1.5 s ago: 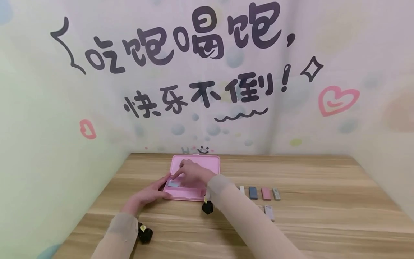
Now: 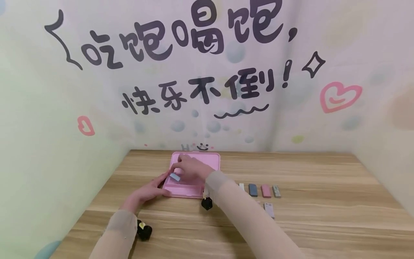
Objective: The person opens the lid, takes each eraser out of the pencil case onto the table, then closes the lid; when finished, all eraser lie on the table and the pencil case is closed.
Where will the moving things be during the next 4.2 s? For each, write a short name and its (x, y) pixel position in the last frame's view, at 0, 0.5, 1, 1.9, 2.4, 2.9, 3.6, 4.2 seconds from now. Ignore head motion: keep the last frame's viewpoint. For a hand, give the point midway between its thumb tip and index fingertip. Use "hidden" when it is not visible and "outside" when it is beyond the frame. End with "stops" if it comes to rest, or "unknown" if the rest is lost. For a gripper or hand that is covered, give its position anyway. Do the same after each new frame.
light blue eraser: (175, 177) (189, 169) (222, 169) (270, 191) (282, 209) (283, 210) (285, 213) hidden
right hand: (174, 174) (190, 169) (222, 169) (271, 192) (283, 208) (283, 210) (273, 200) (224, 183)

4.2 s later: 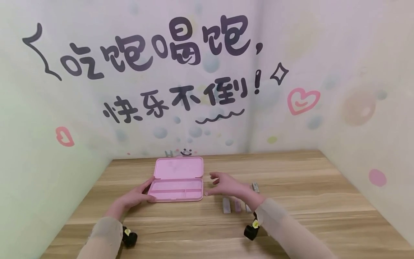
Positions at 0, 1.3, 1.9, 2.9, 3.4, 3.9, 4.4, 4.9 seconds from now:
right hand: (207, 183) (200, 170) (201, 169) (200, 176) (194, 186) stops

